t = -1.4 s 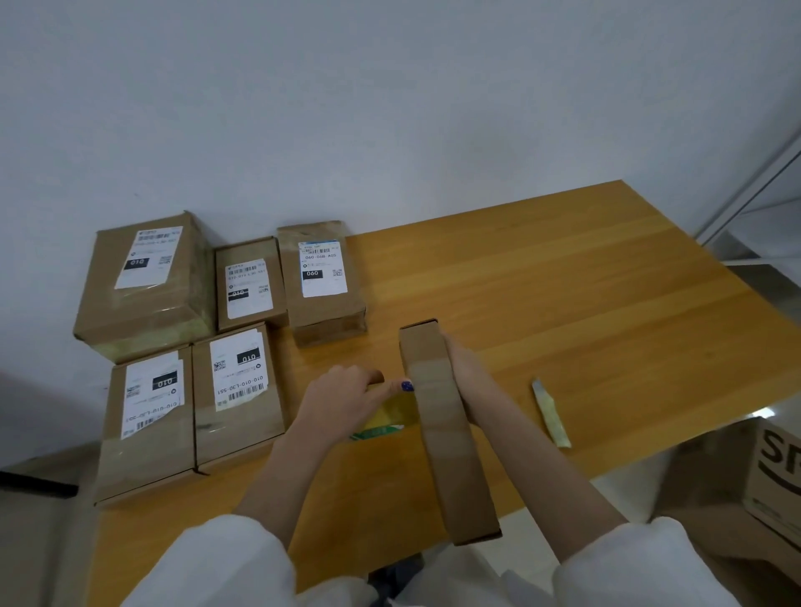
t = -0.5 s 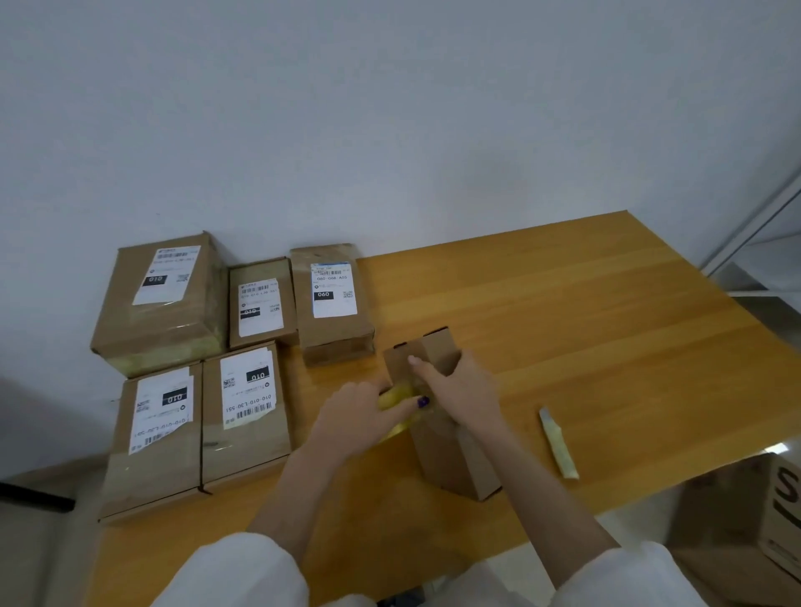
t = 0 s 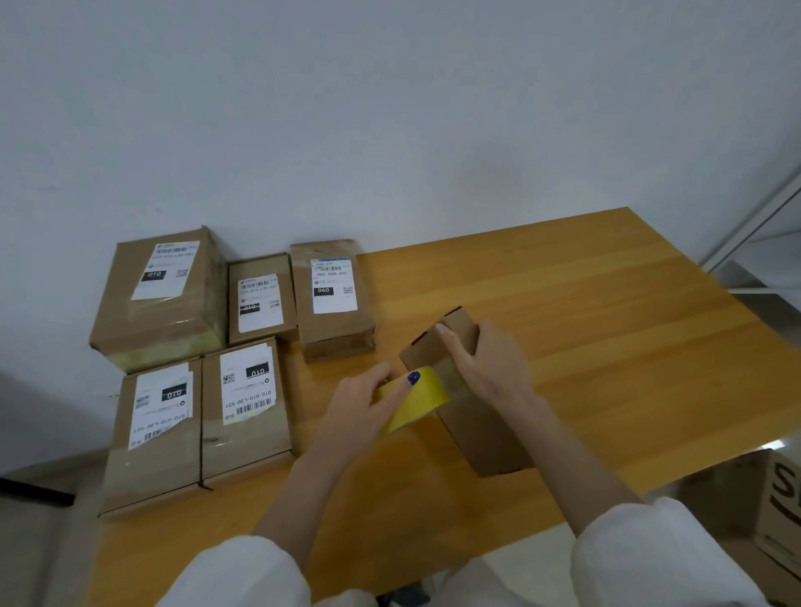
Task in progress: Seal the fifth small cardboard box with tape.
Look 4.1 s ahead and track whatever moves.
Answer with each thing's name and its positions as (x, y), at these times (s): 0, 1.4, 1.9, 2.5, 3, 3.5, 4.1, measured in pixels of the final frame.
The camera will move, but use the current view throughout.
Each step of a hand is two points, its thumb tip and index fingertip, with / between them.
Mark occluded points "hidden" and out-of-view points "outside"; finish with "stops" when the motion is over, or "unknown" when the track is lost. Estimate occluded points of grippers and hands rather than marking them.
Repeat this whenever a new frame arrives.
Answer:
small flat cardboard box with 010 label: (468, 398) (462, 401) (471, 447) (474, 449) stops
yellow tape roll: (411, 399) (387, 409) (400, 453) (408, 460) (368, 499) (377, 499) (378, 499)
pale yellow utility knife: (558, 438) (558, 438) (558, 438) (558, 438) (558, 438) (544, 415) (478, 424)
left hand: (416, 372)/(406, 396) (406, 374)/(383, 384) (413, 430)/(405, 422) (433, 428)/(409, 427) (411, 446)/(395, 450) (407, 448)/(402, 460) (409, 445)/(404, 455)
right hand: (440, 325)/(470, 344) (450, 303)/(465, 355) (468, 365)/(481, 407) (462, 371)/(476, 382) (468, 366)/(476, 381) (523, 402)/(562, 400) (475, 425)/(483, 439)

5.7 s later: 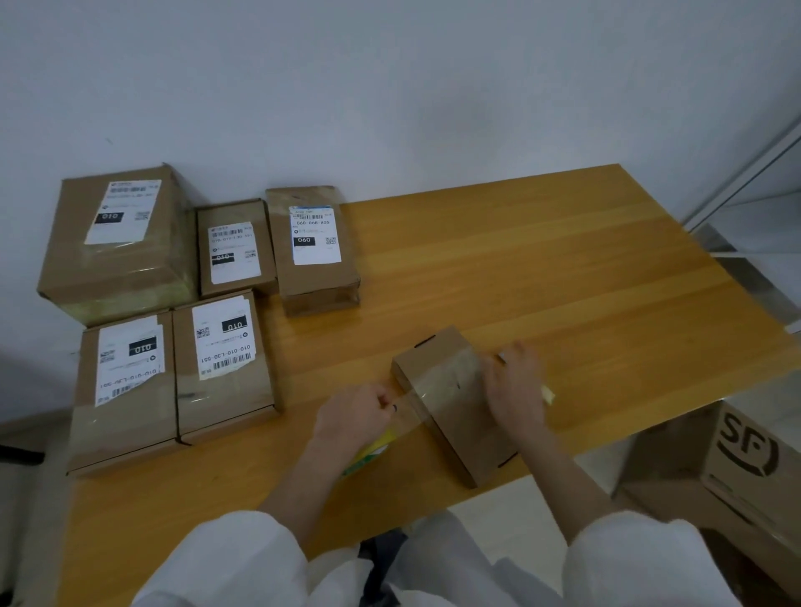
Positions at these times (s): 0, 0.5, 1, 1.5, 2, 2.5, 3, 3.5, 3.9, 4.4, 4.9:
yellow tape roll: (369, 451) (374, 446) (359, 455) (353, 457) (349, 448) (354, 453) (354, 428) (457, 323) (590, 320) (668, 304) (719, 289)
left hand: (393, 394)/(388, 397) (395, 397)/(394, 400) (384, 398)/(381, 403) (382, 399)/(382, 406) (372, 422)/(370, 396) (371, 449)/(348, 414) (371, 427)/(359, 398) (474, 361)/(468, 326) (482, 369)/(422, 359) (642, 347)/(604, 316) (588, 360)/(548, 355)
right hand: (488, 358)/(500, 351) (414, 386)/(432, 389) (405, 434)/(435, 355) (411, 371)/(415, 365) (366, 383)/(378, 392) (366, 398)/(383, 413) (394, 386)/(413, 401) (451, 345)/(449, 325) (586, 334)/(581, 323) (665, 325)/(661, 309) (719, 307)/(708, 287)

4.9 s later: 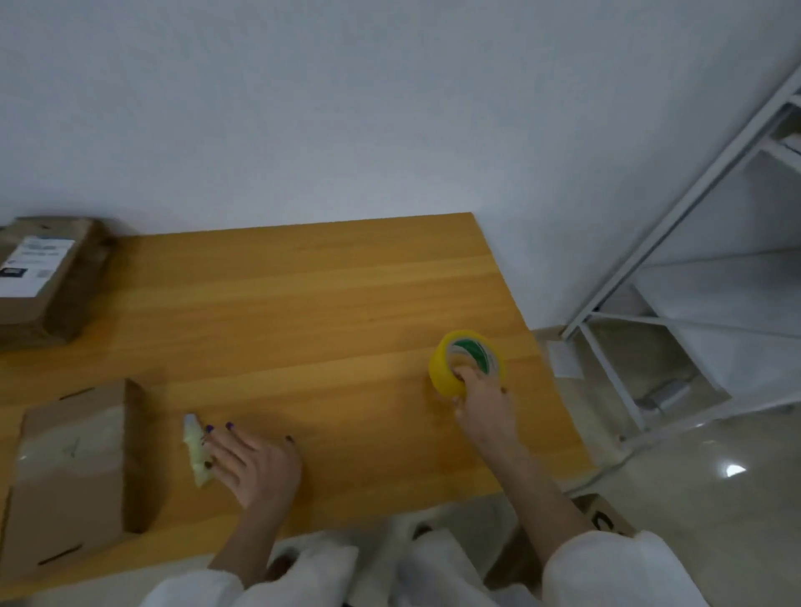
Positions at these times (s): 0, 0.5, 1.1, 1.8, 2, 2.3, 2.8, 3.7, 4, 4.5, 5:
small flat cardboard box with 010 label: (73, 476) (73, 476) (73, 476) (73, 476) (73, 476) (73, 476) (81, 476) (63, 476) (63, 476) (33, 441) (9, 400)
yellow tape roll: (464, 367) (486, 379) (488, 376) (478, 381) (487, 380) stops
pale yellow utility knife: (196, 449) (202, 445) (430, 365) (534, 392) (542, 394) (542, 394) hidden hidden hidden hidden hidden
left hand: (286, 438)/(231, 427) (262, 447)/(213, 443) (441, 376)/(434, 387) (474, 396)/(486, 389) (413, 391)/(432, 377) (266, 377)/(268, 353) (33, 450)/outside (70, 487)/(34, 487) (73, 485)/(39, 482) (38, 439)/(23, 425) outside/(24, 374)
right hand: (459, 390)/(455, 363) (473, 403)/(474, 379) (485, 372)/(479, 376) (534, 408)/(551, 415) (549, 387)/(566, 401) (391, 296)/(393, 316) (98, 399)/(116, 389) (156, 360)/(178, 338) (42, 410)/(74, 373) (46, 380)/(67, 349) (8, 363)/(102, 326)

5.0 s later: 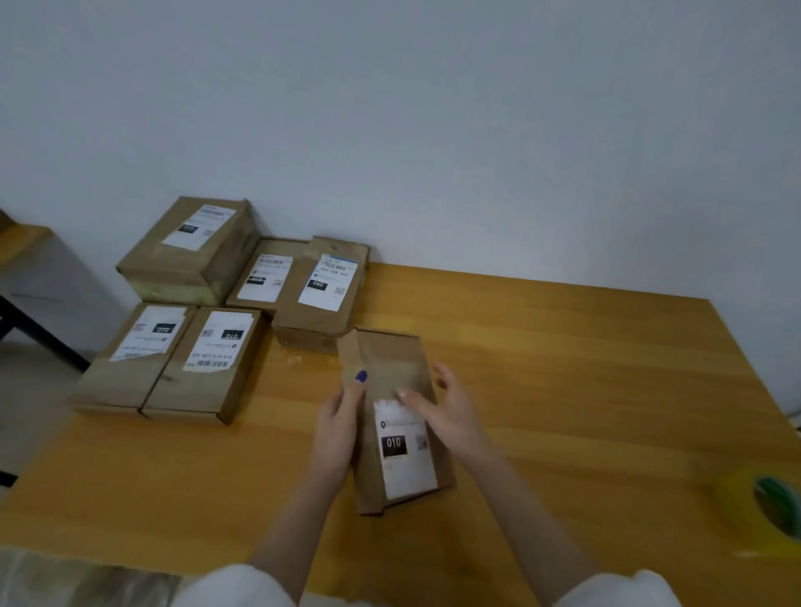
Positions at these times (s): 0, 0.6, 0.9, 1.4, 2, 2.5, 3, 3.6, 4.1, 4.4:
small flat cardboard box with 010 label: (396, 419) (394, 378) (415, 380) (422, 369) (423, 356) (405, 346) (388, 346) (398, 336) (403, 282) (386, 277)
left hand: (363, 376)/(380, 391) (469, 358)/(462, 304) (371, 327)/(328, 306) (359, 273)/(380, 262) (397, 326)/(393, 331) (378, 309)/(377, 319) (357, 314)/(367, 335) (323, 315)/(334, 338) (317, 308)/(315, 322) (325, 310)/(324, 315)
right hand: (390, 383)/(425, 357) (434, 351)/(417, 347) (456, 334)/(444, 346) (455, 322)/(432, 337) (487, 231)/(448, 243) (486, 210)/(435, 226) (491, 235)/(410, 251) (418, 326)/(428, 327) (425, 288)/(429, 297) (406, 283)/(412, 289)

